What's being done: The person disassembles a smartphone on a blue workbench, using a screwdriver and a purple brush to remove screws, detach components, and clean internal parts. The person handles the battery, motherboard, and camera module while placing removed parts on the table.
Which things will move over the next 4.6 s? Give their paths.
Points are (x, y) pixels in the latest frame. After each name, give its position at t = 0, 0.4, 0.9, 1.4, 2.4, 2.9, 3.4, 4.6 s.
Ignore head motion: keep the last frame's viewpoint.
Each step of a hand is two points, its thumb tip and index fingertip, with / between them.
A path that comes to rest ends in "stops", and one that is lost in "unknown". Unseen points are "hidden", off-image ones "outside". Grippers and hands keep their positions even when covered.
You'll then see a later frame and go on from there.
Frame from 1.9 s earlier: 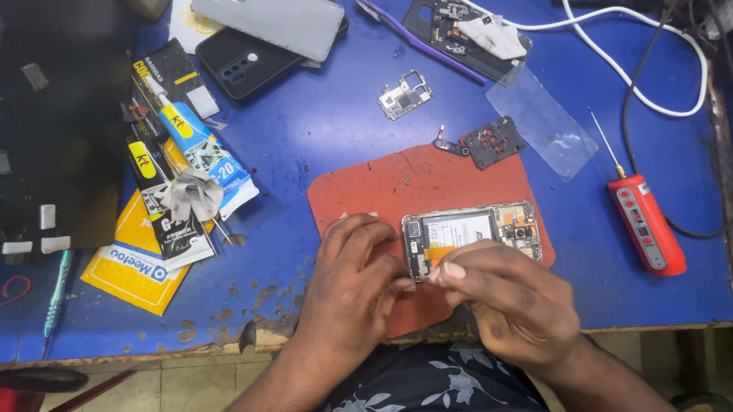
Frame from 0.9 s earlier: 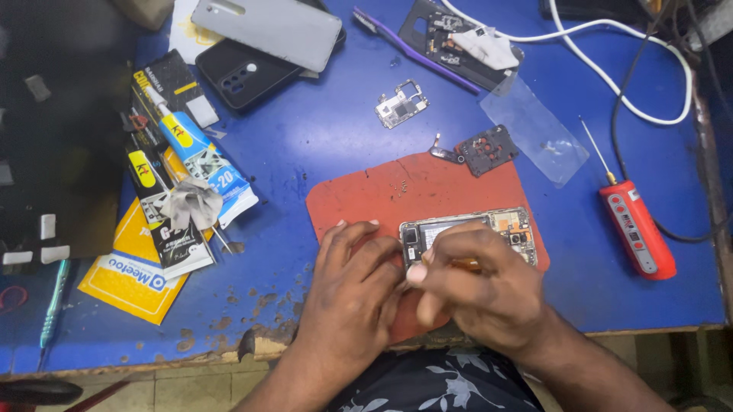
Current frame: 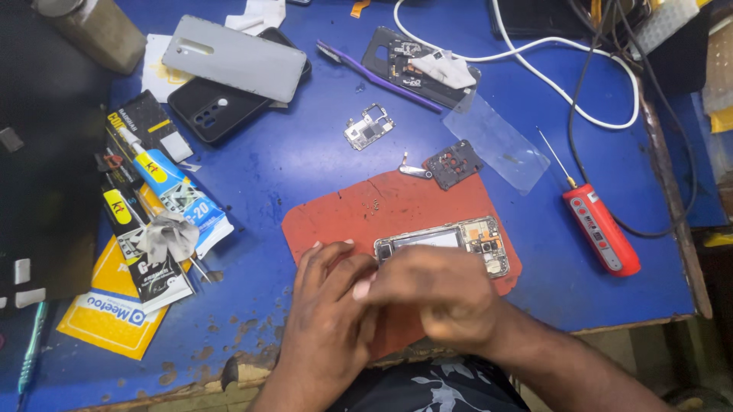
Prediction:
left hand: (371, 305)/(380, 281) (376, 298)/(376, 284) (373, 297)/(376, 280) (368, 293)/(374, 277) (365, 278)/(357, 280) (363, 278)/(355, 282) (361, 282)/(358, 280) (363, 252)/(361, 237)
right hand: (415, 295)/(370, 285) (408, 281)/(384, 264) (420, 274)/(384, 261) (422, 274)/(389, 258) (426, 251)/(421, 223) (425, 254)/(412, 227) (408, 287)/(368, 275) (420, 263)/(383, 247)

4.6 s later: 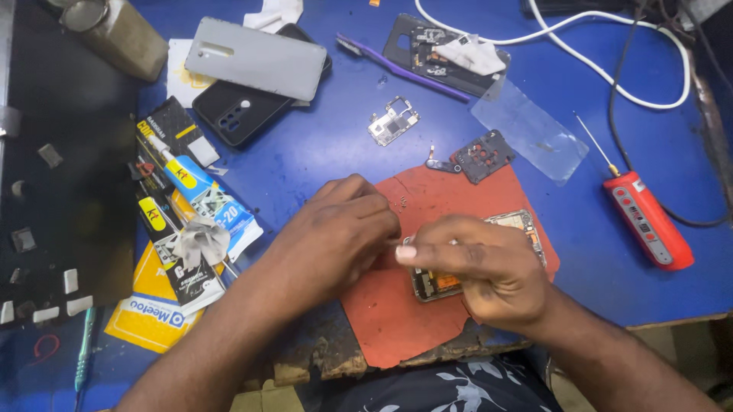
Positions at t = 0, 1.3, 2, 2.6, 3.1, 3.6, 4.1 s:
purple screwdriver: hidden (440, 252) (445, 257) (429, 276) hidden hidden hidden
left hand: (385, 258)/(383, 243) (404, 275)/(406, 259) (397, 266)/(393, 254) (399, 272)/(394, 262) (398, 272)/(397, 260) (395, 272)/(396, 261) (392, 265)/(389, 259)
right hand: (445, 268)/(405, 255) (465, 254)/(457, 233) (475, 259)/(463, 237) (429, 294)/(413, 286) (444, 285)/(414, 279) (451, 281)/(417, 274) (457, 281)/(417, 274)

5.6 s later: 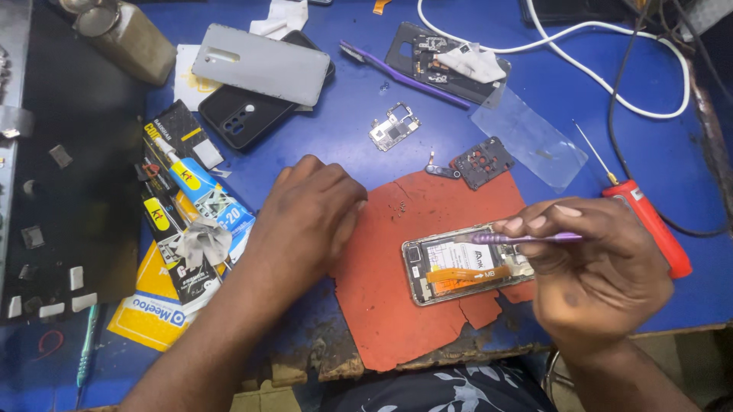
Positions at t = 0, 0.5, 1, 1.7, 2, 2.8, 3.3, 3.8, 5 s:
purple screwdriver: (518, 238) (486, 334) (463, 368) (483, 351) (462, 375) (481, 362) (597, 210) (564, 224) (564, 224)
small black and silver speaker module: (418, 284) (418, 284) (418, 284) (418, 284) (417, 281) hidden hidden (346, 193) hidden
orange flex cable: (470, 275) (470, 275) (470, 275) (470, 275) (470, 275) (470, 275) (470, 275) (470, 275) (455, 269)
left hand: (361, 216)/(362, 208) (366, 224)/(356, 221) (409, 301)/(420, 241) (418, 313)/(425, 247) (418, 314)/(422, 248) (406, 307)/(415, 271) (339, 224)/(350, 203) (337, 202)/(340, 183) (356, 214)/(354, 195)
right hand: (522, 234)/(552, 216) (490, 321)/(451, 292) (460, 363)/(434, 292) (482, 333)/(437, 296) (463, 373)/(437, 302) (481, 344)/(431, 310) (577, 217)/(580, 191) (513, 254)/(526, 239) (445, 267)/(452, 240)

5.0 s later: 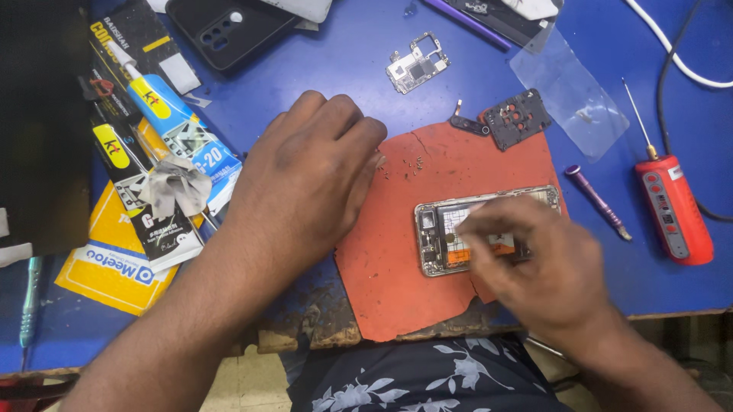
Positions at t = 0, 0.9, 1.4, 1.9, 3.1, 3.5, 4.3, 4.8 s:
orange flex cable: (481, 240) (495, 229) (472, 242) (471, 245) hidden hidden hidden hidden
left hand: (373, 166)/(373, 142) (378, 183)/(388, 159) (379, 199)/(395, 172) (404, 219)/(416, 195) (469, 246)/(482, 220) (459, 231)/(474, 215) (449, 226)/(456, 215) (447, 227)/(455, 214)
right hand: (466, 236)/(483, 207) (526, 237)/(521, 203) (502, 256)/(487, 227) (496, 257)/(488, 233) (625, 174)/(647, 167) (612, 185)/(632, 183) (606, 193)/(625, 190) (607, 192)/(627, 189)

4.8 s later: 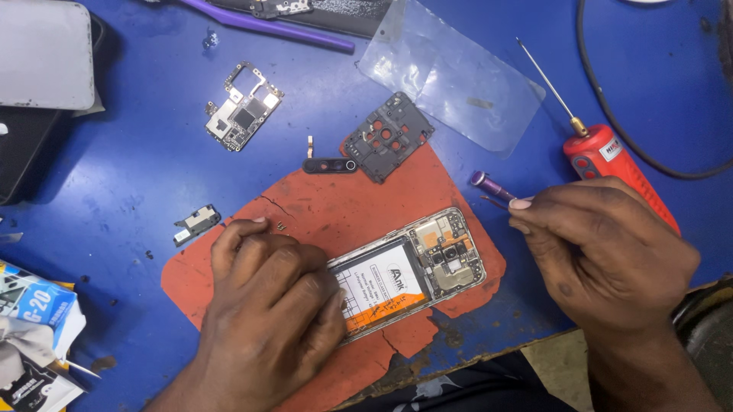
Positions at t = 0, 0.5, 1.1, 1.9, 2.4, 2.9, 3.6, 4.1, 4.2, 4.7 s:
opened smartphone: (393, 276) (393, 276) (393, 276) (393, 276) (393, 276) (393, 276) (388, 260) (325, 254) (324, 267) (287, 291)
orange flex cable: hidden hidden (388, 278) (346, 283) (336, 295) (573, 265) (554, 214) (517, 238) (510, 242) (473, 266)
left hand: (331, 297)/(329, 288) (327, 304)/(332, 282) (323, 337)/(320, 300) (271, 308)/(284, 288) (253, 321)/(267, 291) (282, 313)/(268, 261) (393, 318)/(374, 263) (349, 351)/(333, 269) (341, 364)/(327, 281) (271, 358)/(274, 303)
right hand: (511, 211)/(528, 207) (529, 201)/(542, 196) (433, 279)/(421, 243) (431, 272)/(396, 248) (423, 282)/(414, 262) (586, 274)/(601, 273) (576, 256)/(585, 236) (560, 252)/(558, 255) (542, 265)/(547, 266) (473, 290)/(474, 272)

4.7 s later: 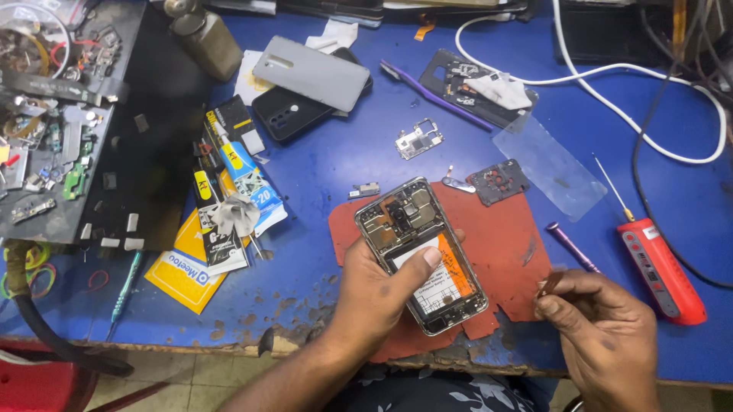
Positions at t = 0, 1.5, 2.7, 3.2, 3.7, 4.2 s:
opened smartphone: (420, 255) (412, 268) (422, 308) stops
orange flex cable: (552, 283) (510, 230) stops
purple toothbrush: (435, 98) (444, 93) (542, 229) (540, 234) (531, 240) (534, 248)
left hand: (434, 254)/(441, 231) (413, 269)/(423, 244) (422, 295)/(436, 260) (424, 290)/(437, 260) stops
right hand: (548, 304)/(551, 291) (452, 112)/(452, 94) (539, 222)/(518, 221) (529, 227)/(522, 232) (502, 247)/(507, 244) (523, 248)/(511, 243)

